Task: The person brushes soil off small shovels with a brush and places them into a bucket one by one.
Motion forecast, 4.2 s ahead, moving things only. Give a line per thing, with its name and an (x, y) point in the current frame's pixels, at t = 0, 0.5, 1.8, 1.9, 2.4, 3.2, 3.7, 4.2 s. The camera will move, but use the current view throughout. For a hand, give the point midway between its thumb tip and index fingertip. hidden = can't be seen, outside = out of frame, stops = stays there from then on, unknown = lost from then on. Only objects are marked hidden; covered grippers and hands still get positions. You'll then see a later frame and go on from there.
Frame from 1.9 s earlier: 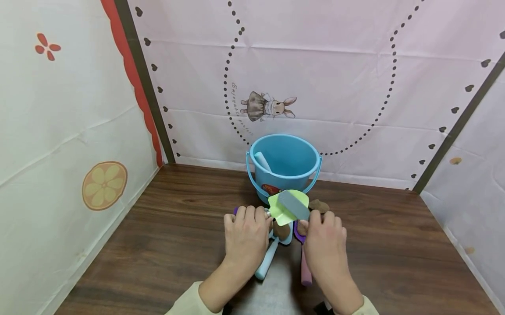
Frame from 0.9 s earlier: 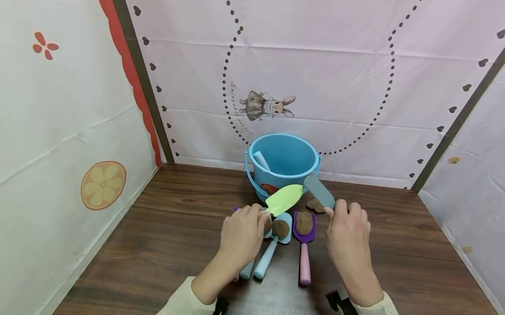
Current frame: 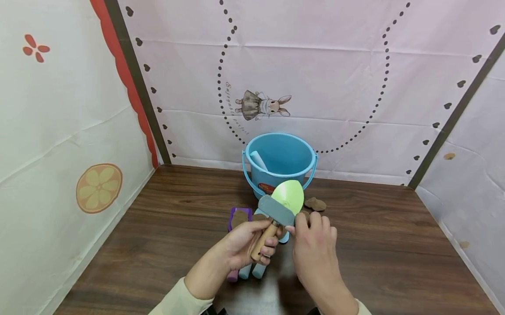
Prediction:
gray-blue cleaning brush: (279, 212) (310, 194) (313, 193) (303, 196) (317, 193) (300, 199) (312, 195) (299, 200)
green shovel with wooden handle: (282, 207) (282, 222) (281, 220) stops
right hand: (283, 227) (306, 213) (310, 213) (303, 214) (310, 213) (298, 216) (305, 214) (298, 217)

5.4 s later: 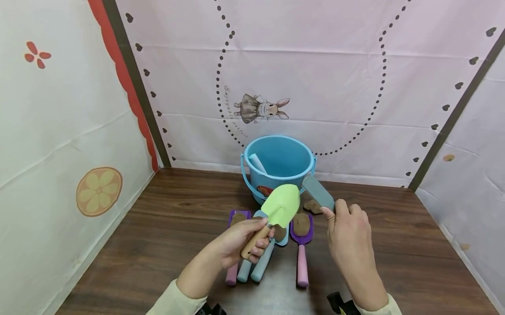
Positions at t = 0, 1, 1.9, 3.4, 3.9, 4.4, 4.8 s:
gray-blue cleaning brush: (320, 193) (322, 194) (324, 193) (313, 198) (292, 207) stops
green shovel with wooden handle: (273, 219) (271, 153) (274, 171) hidden hidden hidden hidden
left hand: (258, 226) (253, 155) (260, 163) (254, 171) (226, 199) (226, 204) (230, 221)
right hand: (318, 213) (321, 213) (323, 211) (313, 215) (295, 223) stops

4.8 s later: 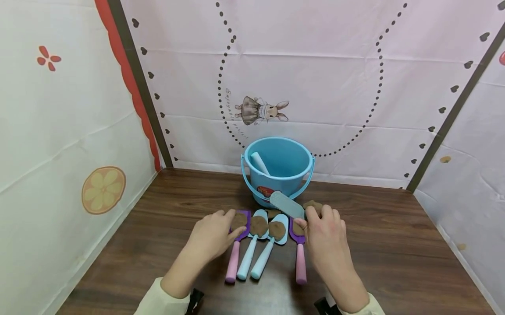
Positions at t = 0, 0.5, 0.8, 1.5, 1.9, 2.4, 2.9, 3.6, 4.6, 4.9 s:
purple shovel with pink handle: (237, 243) (237, 244) (236, 241) (229, 234) (227, 226) (251, 215) (276, 209) (270, 211) stops
left hand: (230, 220) (228, 245) (228, 249) (214, 241) (212, 231) (234, 218) (251, 215) (253, 213) (250, 217) (251, 217)
right hand: (291, 220) (290, 221) (290, 222) (290, 222) (290, 221) (289, 221) (282, 226) (289, 221) (295, 216) (288, 220)

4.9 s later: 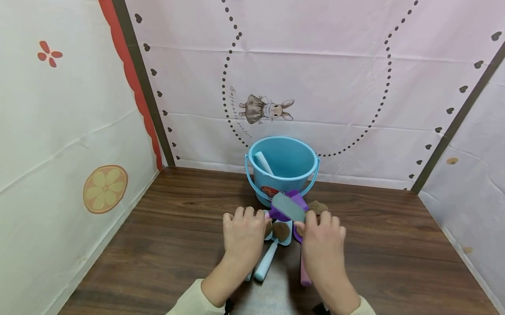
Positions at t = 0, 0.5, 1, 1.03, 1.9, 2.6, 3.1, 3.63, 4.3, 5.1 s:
gray-blue cleaning brush: (290, 208) (318, 200) (288, 213) (291, 211) (309, 203) (305, 203) (292, 208) (283, 214) (322, 196) (319, 195)
right hand: (294, 222) (314, 214) (292, 224) (294, 222) (306, 217) (305, 217) (295, 221) (289, 226) (322, 215) (320, 214)

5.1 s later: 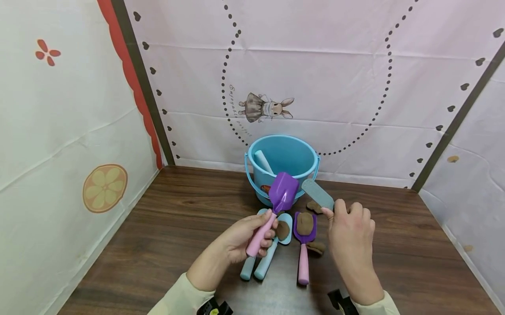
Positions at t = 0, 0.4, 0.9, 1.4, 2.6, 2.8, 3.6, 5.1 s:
gray-blue cleaning brush: (319, 194) (290, 208) (315, 194) (290, 207) (294, 205) (287, 209) (306, 199) (323, 194)
purple shovel with pink handle: (274, 213) (278, 214) (284, 224) (283, 220) (283, 220) (282, 222) (282, 224) (266, 192)
left hand: (263, 217) (266, 221) (271, 230) (269, 228) (268, 228) (269, 229) (269, 229) (252, 199)
right hand: (320, 213) (295, 220) (313, 212) (294, 219) (298, 219) (292, 223) (305, 215) (322, 212)

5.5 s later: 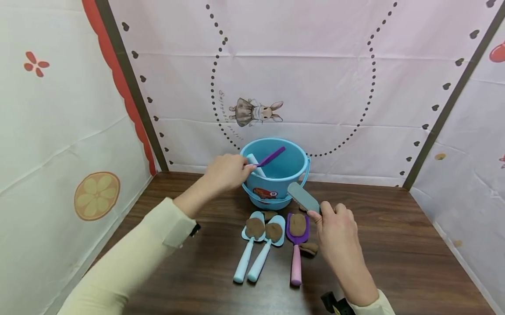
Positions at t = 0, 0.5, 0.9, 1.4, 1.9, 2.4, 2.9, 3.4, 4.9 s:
purple shovel with pink handle: (259, 165) (266, 164) (272, 169) (267, 175) (265, 173) (262, 171) (259, 168) stops
left hand: (241, 171) (249, 165) (254, 164) (256, 168) (258, 169) (258, 169) (244, 178) (234, 212) (240, 252)

